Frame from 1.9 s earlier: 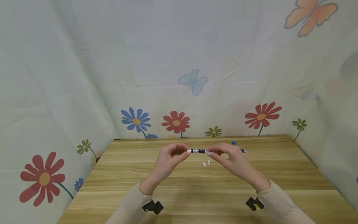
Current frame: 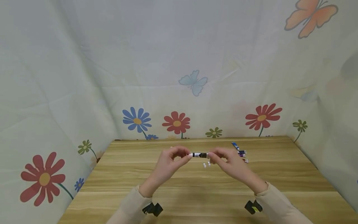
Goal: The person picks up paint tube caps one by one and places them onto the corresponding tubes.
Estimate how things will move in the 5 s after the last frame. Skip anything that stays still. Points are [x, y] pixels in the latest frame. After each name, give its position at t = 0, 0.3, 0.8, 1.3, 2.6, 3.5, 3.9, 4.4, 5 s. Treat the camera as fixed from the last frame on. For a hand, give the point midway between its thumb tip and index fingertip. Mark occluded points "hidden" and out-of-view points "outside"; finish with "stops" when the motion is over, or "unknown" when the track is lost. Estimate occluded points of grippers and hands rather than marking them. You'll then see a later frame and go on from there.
black paint tube: [200, 155] [201, 155] [201, 153] [201, 156] [196, 157] [187, 156] [178, 152] [176, 153] [176, 157]
left hand: [188, 154] [189, 155] [187, 154] [190, 157] [186, 156] [177, 153] [169, 150] [168, 150] [169, 154]
right hand: [204, 157] [205, 156] [206, 156] [206, 159] [200, 158] [206, 157] [215, 154] [219, 155] [220, 154]

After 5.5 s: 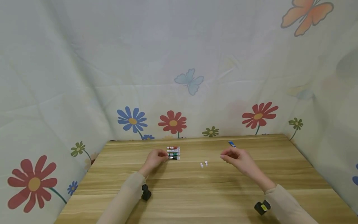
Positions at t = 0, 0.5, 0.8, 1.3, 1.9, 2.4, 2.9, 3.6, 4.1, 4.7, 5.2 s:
left hand: [165, 155] [165, 155] [165, 155] [165, 155] [164, 155] [163, 155] [164, 156] [172, 154] [186, 153] [199, 157] [202, 159]
right hand: [217, 155] [218, 155] [219, 154] [220, 154] [230, 151] [231, 157] [229, 158] [231, 160] stops

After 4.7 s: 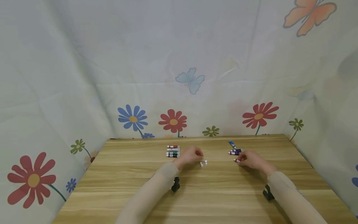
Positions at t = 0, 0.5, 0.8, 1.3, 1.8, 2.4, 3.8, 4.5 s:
red paint tube: [239, 161] [239, 162] [239, 162] [240, 162] [240, 162] [239, 154] [213, 148] [209, 153]
small white tube cap: [206, 161] [206, 161] [206, 161] [206, 161] [206, 159] [199, 148] [196, 146] [198, 153]
left hand: [199, 156] [202, 158] [202, 159] [202, 161] [202, 158] [195, 148] [192, 147] [193, 154]
right hand: [233, 161] [233, 162] [233, 162] [233, 162] [233, 162] [232, 156] [205, 150] [200, 155]

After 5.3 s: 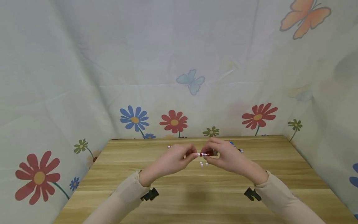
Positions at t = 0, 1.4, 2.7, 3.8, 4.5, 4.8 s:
red paint tube: [207, 154] [207, 154] [207, 156] [204, 154] [198, 152] [198, 152]
small white tube cap: [198, 154] [198, 153] [197, 156] [194, 153] [189, 152] [188, 152]
left hand: [194, 155] [196, 154] [195, 157] [192, 154] [187, 152] [186, 153]

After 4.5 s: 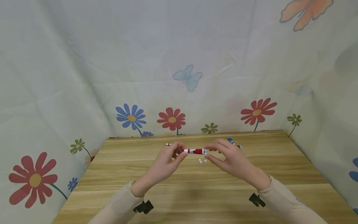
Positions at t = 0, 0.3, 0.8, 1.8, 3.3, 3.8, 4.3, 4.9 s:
red paint tube: [196, 151] [196, 152] [194, 153] [196, 155] [193, 154] [183, 148] [175, 151] [173, 158]
small white tube cap: [186, 151] [186, 152] [184, 153] [187, 153] [183, 153] [174, 147] [167, 150] [167, 156]
left hand: [184, 152] [183, 152] [183, 154] [185, 155] [181, 153] [172, 147] [165, 149] [164, 154]
right hand: [201, 153] [199, 153] [199, 155] [200, 156] [198, 156] [213, 150] [224, 152] [225, 151]

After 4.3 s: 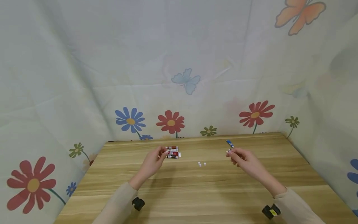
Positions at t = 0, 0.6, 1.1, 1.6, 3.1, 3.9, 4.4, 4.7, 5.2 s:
small white tube cap: [167, 152] [166, 159] [166, 160] [166, 160] hidden hidden hidden hidden [165, 159]
purple paint tube: [233, 152] [233, 152] [233, 152] [233, 152] [233, 152] [230, 151] [233, 154] [234, 157] [235, 163]
left hand: [165, 151] [164, 156] [163, 158] [163, 158] [174, 155] [180, 159] [182, 159] [185, 158] [190, 157]
right hand: [223, 154] [224, 153] [224, 154] [224, 155] [226, 149] [224, 151] [226, 154] [227, 157] [229, 164]

